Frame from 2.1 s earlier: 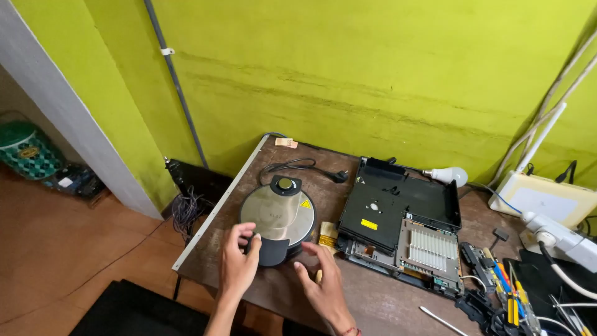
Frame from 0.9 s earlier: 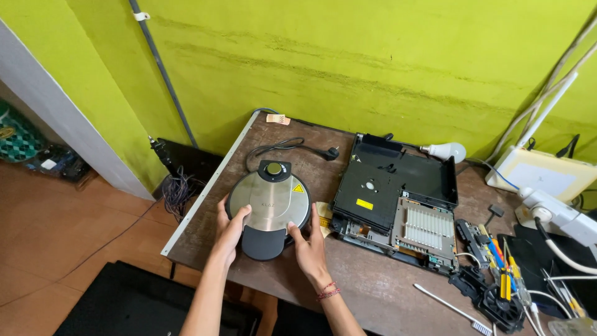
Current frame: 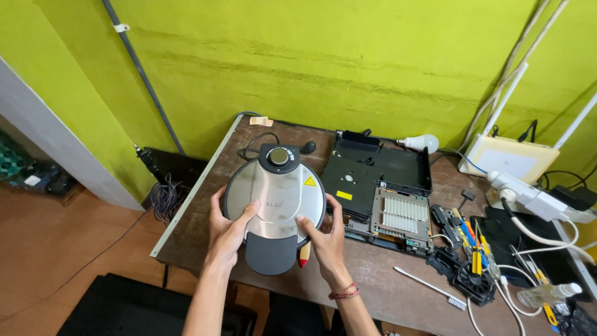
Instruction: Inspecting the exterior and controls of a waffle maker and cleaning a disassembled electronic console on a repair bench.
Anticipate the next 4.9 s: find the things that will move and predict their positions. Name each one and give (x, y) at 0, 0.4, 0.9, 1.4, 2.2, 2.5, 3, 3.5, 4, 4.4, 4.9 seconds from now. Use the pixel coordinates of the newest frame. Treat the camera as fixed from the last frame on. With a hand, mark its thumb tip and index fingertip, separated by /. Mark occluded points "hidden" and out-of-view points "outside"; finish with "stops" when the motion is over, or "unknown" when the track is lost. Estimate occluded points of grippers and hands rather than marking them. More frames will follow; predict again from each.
round silver waffle maker: (275, 205) (344, 188) (414, 193) (393, 217) (341, 286) (349, 290) (353, 284) (354, 286) (357, 287) stops
left hand: (262, 199)/(230, 185) (333, 184)/(295, 158) (395, 191)/(345, 148) (374, 215)/(329, 176) (318, 278)/(297, 280) (327, 286)/(308, 281) (336, 292)/(304, 270) (341, 280)/(329, 251) (358, 269)/(363, 251) (362, 265)/(365, 248) (360, 259)/(366, 247)
right hand: (298, 219)/(324, 194) (380, 203)/(392, 179) (470, 220)/(480, 195) (434, 242)/(441, 212) (381, 287)/(375, 254) (388, 283)/(383, 258) (389, 269)/(387, 251) (387, 268)/(380, 243) (388, 253)/(382, 240) stops

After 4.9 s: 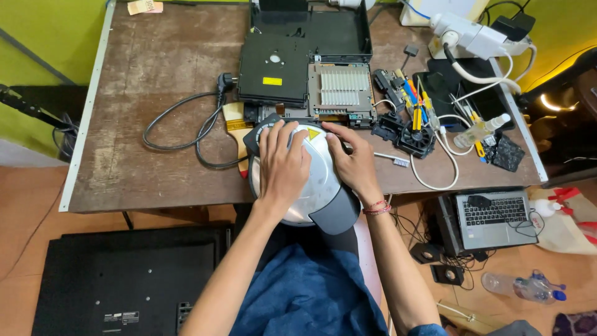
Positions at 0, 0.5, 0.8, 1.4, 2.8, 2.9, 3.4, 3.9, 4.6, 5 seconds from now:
disassembled console chassis with disc drive and heatsink: (308, 86) (308, 86) (310, 82) (307, 85) (270, 79) stops
black cooling fan assembly: (404, 135) (404, 135) (404, 135) (404, 135) (404, 135) (404, 135) (369, 125) (374, 81) (314, 43) (307, 66)
right hand: (330, 133)/(322, 120) (350, 102)/(361, 81) (351, 77)/(372, 58) (347, 72)/(359, 64) (311, 76)/(322, 65) (313, 84)/(326, 67) (360, 127)/(360, 103) (378, 84)/(360, 82) (320, 70)/(298, 62) (311, 82)/(315, 87)

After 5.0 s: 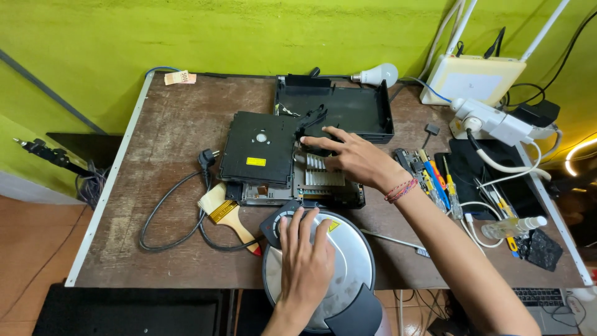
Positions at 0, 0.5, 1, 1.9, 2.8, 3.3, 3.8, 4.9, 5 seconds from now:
round silver waffle maker: (320, 271) (320, 266) (319, 266) (321, 263) (320, 238) (316, 235) (313, 236) (324, 274) (324, 275)
disassembled console chassis with disc drive and heatsink: (292, 164) (292, 164) (292, 162) (250, 162) (232, 165) stops
black plastic console cover: (334, 108) (334, 108) (334, 108) (334, 108) (328, 107) (276, 104) (250, 102) (239, 101) (239, 101)
black cooling fan assembly: (328, 147) (270, 141) stops
left hand: (321, 238)/(327, 221) (322, 237)/(328, 220) (322, 236)/(328, 220) (323, 234)/(328, 220) (321, 229)/(327, 226) (322, 227)/(327, 228) (328, 229)/(329, 230) (320, 235)/(314, 221) (319, 237)/(314, 221)
right hand: (332, 167)/(335, 171) (365, 138)/(370, 118) (353, 162)/(364, 141) (299, 164)/(317, 132) (383, 107)/(390, 102) (327, 106)/(335, 98) (315, 106)/(312, 102) (333, 193)/(325, 179) (338, 211)/(333, 192)

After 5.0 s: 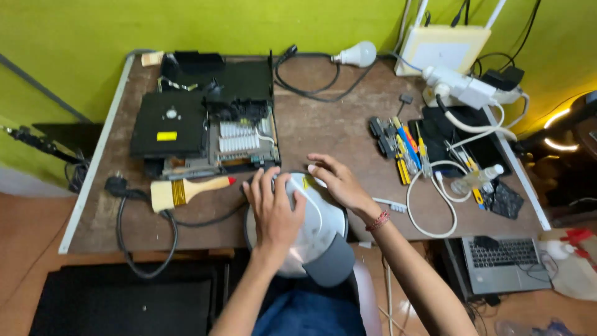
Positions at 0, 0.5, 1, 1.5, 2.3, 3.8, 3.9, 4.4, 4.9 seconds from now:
round silver waffle maker: (298, 226) (298, 227) (297, 226) (318, 204) (342, 156) (341, 155) (339, 157) (345, 155) (345, 155)
black power cord with plug: (151, 227) (151, 227) (151, 227) (151, 227) (151, 227) (151, 227) (151, 227) (151, 227) (216, 186)
left hand: (293, 193)/(288, 177) (268, 210)/(253, 178) (269, 212)/(236, 190) (290, 182)/(258, 155) (312, 146)/(277, 130) (311, 143)/(299, 127) (308, 144)/(298, 128) (251, 185)/(256, 175) (181, 205)/(176, 183)
right hand: (309, 168)/(306, 153) (313, 199)/(319, 178) (314, 198)/(319, 177) (342, 172)/(347, 153) (351, 121)/(351, 107) (363, 128)/(370, 121) (363, 129)/(371, 121) (278, 161)/(276, 146) (232, 183)/(223, 173)

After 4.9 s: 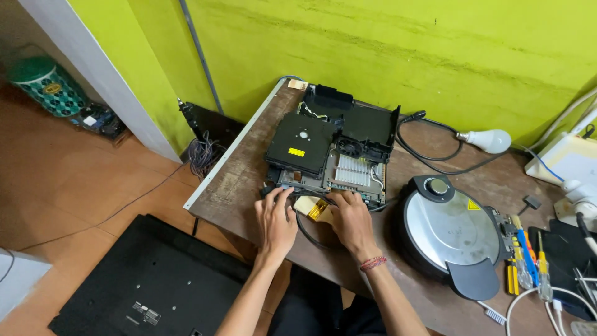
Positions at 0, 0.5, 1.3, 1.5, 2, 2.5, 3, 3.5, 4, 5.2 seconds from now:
black power cord with plug: (310, 205) (319, 206) (364, 190) (376, 192) (368, 193) (432, 173) (452, 162) (455, 149) (448, 162) (439, 165)
left hand: (287, 210)/(292, 190) (296, 210)/(295, 205) (356, 228)/(348, 200) (359, 241)/(358, 202) (343, 204)/(337, 202) (389, 144)/(386, 133) (443, 109)/(434, 116) (432, 109)/(430, 93) (443, 190)/(451, 168) (429, 209)/(440, 195)
right hand: (332, 209)/(328, 198) (341, 205)/(337, 196) (415, 185)/(408, 172) (426, 187)/(418, 175) (415, 184)/(404, 176) (512, 143)/(499, 143) (521, 167)/(511, 166) (492, 161)/(483, 162) (471, 173)/(477, 180) (492, 238)/(500, 230)

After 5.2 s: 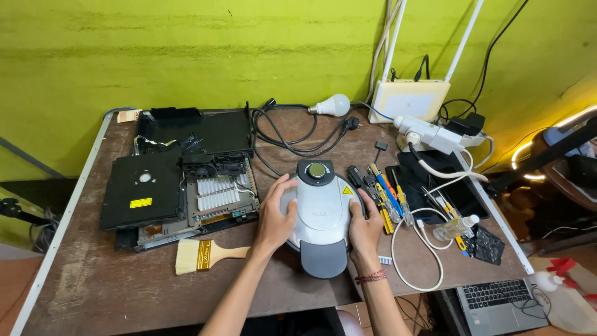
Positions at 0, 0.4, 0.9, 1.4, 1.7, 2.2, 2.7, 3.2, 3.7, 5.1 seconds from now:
round silver waffle maker: (321, 213) (316, 217) (308, 214) stops
left hand: (294, 201)/(298, 183) (297, 201)/(302, 182) (330, 210)/(321, 181) (325, 213)/(319, 184) (323, 213)/(317, 184) (323, 214)/(318, 183) (325, 213)/(320, 183) (327, 213)/(321, 182) (326, 213)/(320, 182) (427, 153)/(437, 127)
right hand: (354, 200)/(359, 189) (349, 204)/(356, 193) (343, 201)/(346, 185) (335, 193)/(340, 176) (336, 193)/(342, 174) (336, 193)/(342, 176) (335, 193)/(341, 176) (335, 193)/(341, 175) (333, 190)/(339, 174) (456, 146)/(451, 128)

